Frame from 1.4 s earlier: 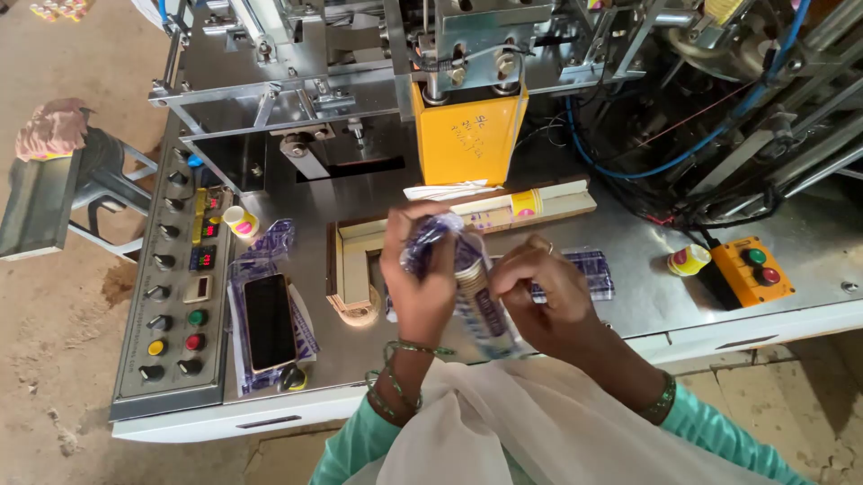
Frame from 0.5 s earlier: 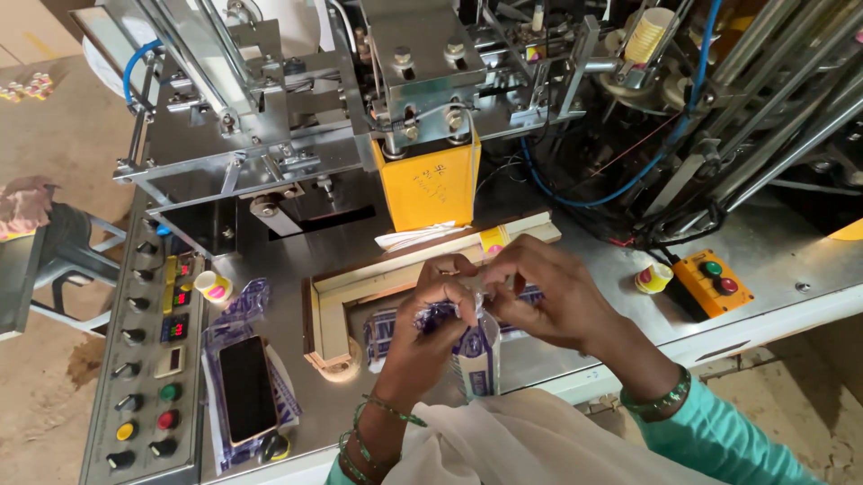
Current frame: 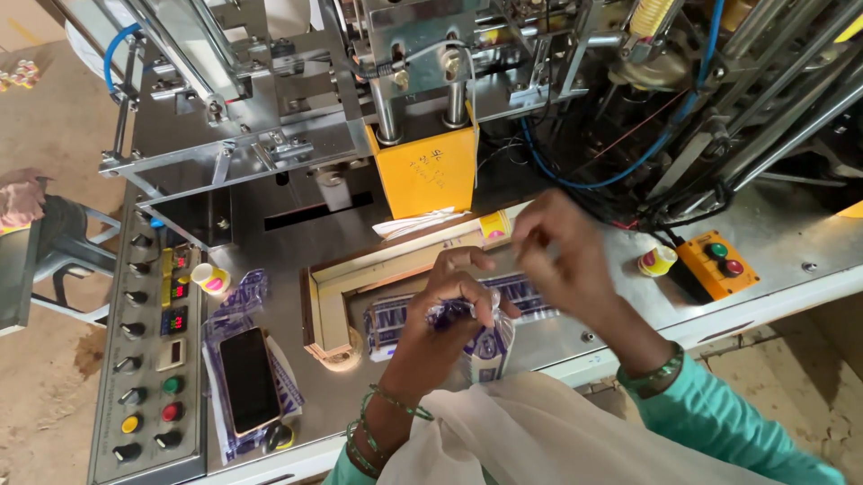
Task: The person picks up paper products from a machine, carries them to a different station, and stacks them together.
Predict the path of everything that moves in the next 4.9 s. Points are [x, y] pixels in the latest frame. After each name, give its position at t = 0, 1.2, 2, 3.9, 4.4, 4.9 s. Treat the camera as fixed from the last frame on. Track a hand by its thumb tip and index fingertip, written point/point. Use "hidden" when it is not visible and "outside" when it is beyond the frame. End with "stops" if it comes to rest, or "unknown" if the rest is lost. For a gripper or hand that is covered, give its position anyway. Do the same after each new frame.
purple printed pack of paper cups: [485, 337] [485, 338] [513, 304] hidden hidden hidden
flat purple printed plastic sleeve: [398, 323] [398, 323] [398, 323] [452, 327] [489, 314] [480, 312]
left hand: [492, 321]/[485, 323] [488, 325]/[486, 309] [502, 380]/[485, 336] [376, 378]/[369, 366] [435, 345]/[438, 337] [424, 349]/[423, 341]
right hand: [519, 256]/[517, 246] [539, 245]/[539, 233] [566, 193]/[566, 190] [487, 309]/[487, 302] [539, 314]/[548, 304] [530, 308]/[539, 300]

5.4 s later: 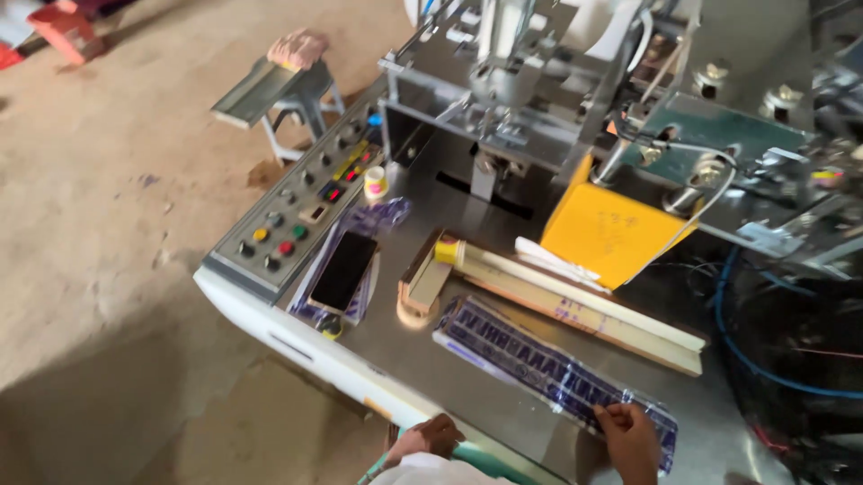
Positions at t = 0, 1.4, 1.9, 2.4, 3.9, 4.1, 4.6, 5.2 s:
pink cloth: [298, 48] [298, 48] [298, 48] [298, 48] [324, 39] [321, 33] [322, 44] [318, 26]
right hand: [597, 409]/[609, 414] [214, 259]/[223, 246] [188, 155]/[195, 149] [254, 127]/[266, 128] [318, 108]/[326, 113] [321, 99]/[327, 113] [319, 101]/[322, 116] [323, 89]/[323, 119]

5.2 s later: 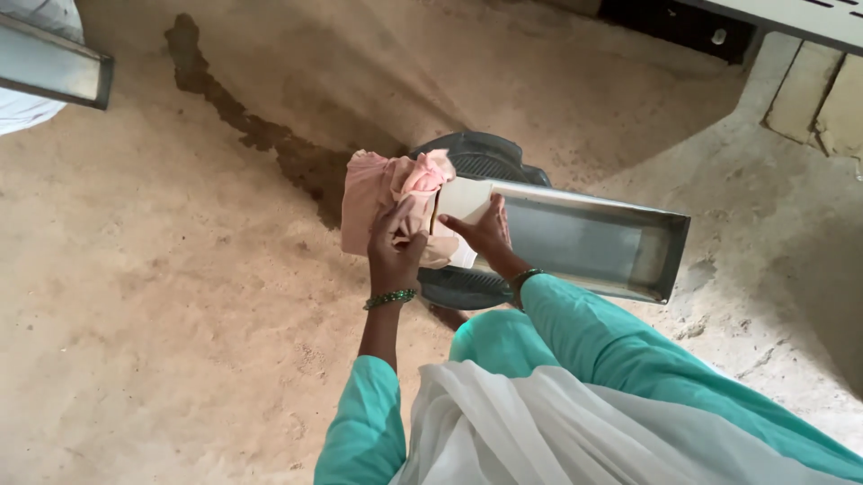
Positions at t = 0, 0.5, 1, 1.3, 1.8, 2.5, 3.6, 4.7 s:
pink cloth: [395, 202] [391, 212] [389, 212] [390, 221] [371, 221] stops
stack of white paper cup blanks: [467, 209] [466, 213] [464, 215] [474, 223] [555, 354] [829, 381] outside outside
left hand: [420, 233]/[410, 199] [429, 244]/[423, 209] [427, 245]/[422, 210] [433, 258]/[434, 220] [517, 351]/[506, 252] [772, 380]/[709, 305] outside outside
right hand: [441, 219]/[496, 194] [432, 222]/[497, 202] [431, 229]/[499, 205] [441, 230]/[514, 206] [555, 369]/[522, 279] outside outside outside

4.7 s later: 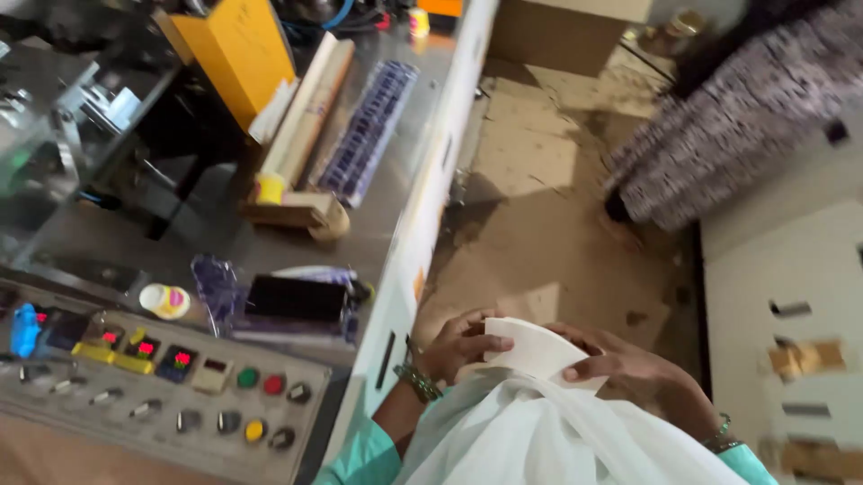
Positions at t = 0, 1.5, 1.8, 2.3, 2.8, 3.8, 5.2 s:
stack of white paper cup blanks: [539, 353] [400, 129] [391, 130] stops
curved white paper cup blank: hidden hidden [437, 161] [439, 163] [417, 110] [420, 104] hidden
curved white paper cup blank: hidden hidden hidden hidden hidden [454, 127] [441, 58]
left hand: [502, 349]/[508, 320] [397, 173]/[368, 158] [440, 195]/[412, 185] [434, 189]/[426, 187] [392, 176]/[359, 154] [432, 189]/[425, 186] [393, 175]/[368, 156]
right hand: [569, 376]/[544, 329] [419, 141]/[385, 109] [455, 157]/[427, 143] [456, 164]/[428, 152] [436, 117]/[418, 103] [457, 168]/[430, 149] [414, 139]/[388, 115]

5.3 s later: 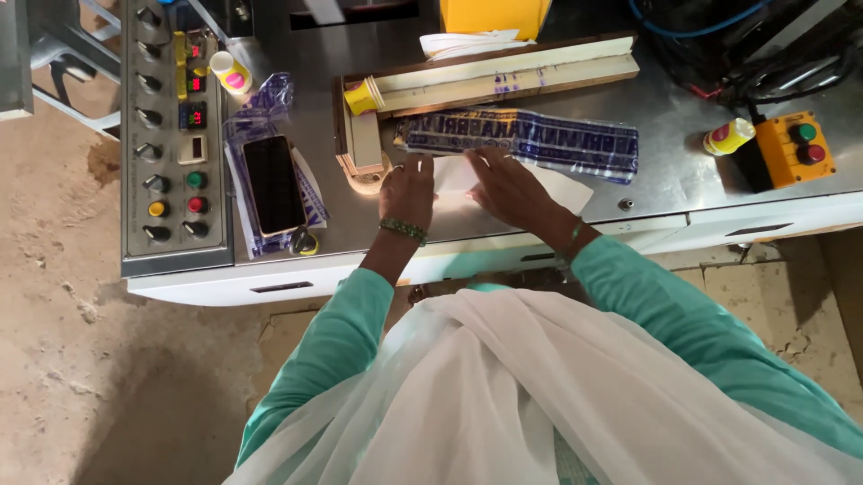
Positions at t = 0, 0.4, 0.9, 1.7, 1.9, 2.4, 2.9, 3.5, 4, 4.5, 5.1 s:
curved white paper cup blank: hidden [470, 219] [478, 251] [552, 187] [552, 187] [552, 187] [552, 187] hidden hidden hidden hidden
curved white paper cup blank: hidden hidden hidden hidden hidden hidden [466, 238] [520, 192] [550, 182] [550, 182] hidden
curved white paper cup blank: hidden hidden hidden hidden hidden hidden hidden hidden hidden [474, 244] [535, 171]
left hand: [434, 194]/[426, 158] [453, 242]/[446, 212] [453, 268]/[454, 253] [420, 181]/[417, 151] [428, 201]/[426, 170] [436, 190]/[428, 155] [451, 259]/[444, 223] [436, 200]/[444, 161] [423, 177]/[419, 156] [452, 254]/[451, 233] [421, 177]/[421, 153]
right hand: [471, 194]/[471, 150] [494, 245]/[493, 202] [480, 278]/[494, 246] [465, 195]/[460, 146] [477, 214]/[472, 169] [474, 197]/[470, 153] [488, 258]/[482, 218] [538, 224]/[547, 193] [473, 196]/[475, 149] [496, 258]/[485, 223] [544, 198]/[558, 164]

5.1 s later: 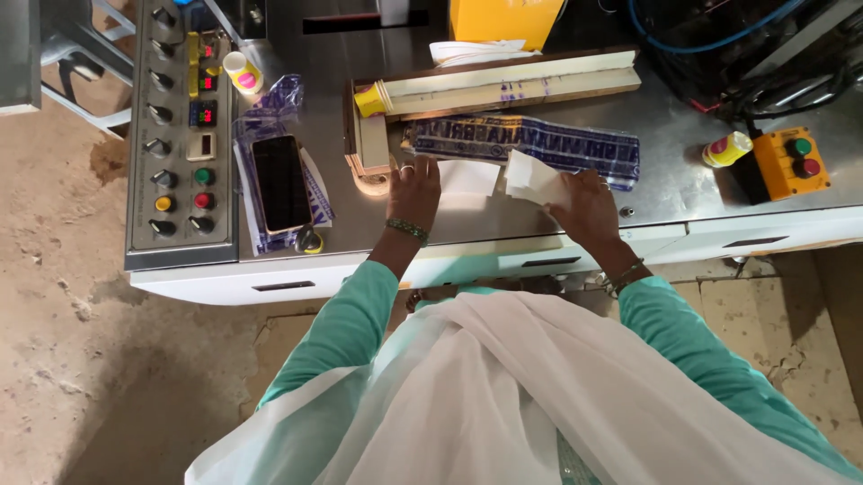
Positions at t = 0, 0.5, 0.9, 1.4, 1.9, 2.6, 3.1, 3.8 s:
curved white paper cup blank: hidden [475, 237] [486, 241] [537, 177] [552, 183] hidden hidden hidden
curved white paper cup blank: hidden hidden hidden hidden [477, 245] [543, 179] [553, 181] hidden
curved white paper cup blank: hidden hidden hidden hidden hidden hidden [476, 245] [538, 169]
left hand: [427, 182]/[427, 158] [458, 260]/[451, 223] [464, 249]/[464, 231] [431, 183]/[430, 158] [452, 252]/[453, 235] [432, 181]/[431, 157] [461, 268]/[454, 231] [442, 187]/[448, 157]
right hand: [547, 206]/[562, 173] [497, 257]/[491, 219] [507, 255]/[501, 239] [536, 206]/[555, 166] [495, 267]/[492, 226] [555, 210]/[571, 173] [499, 267]/[495, 226] [556, 201]/[562, 174]

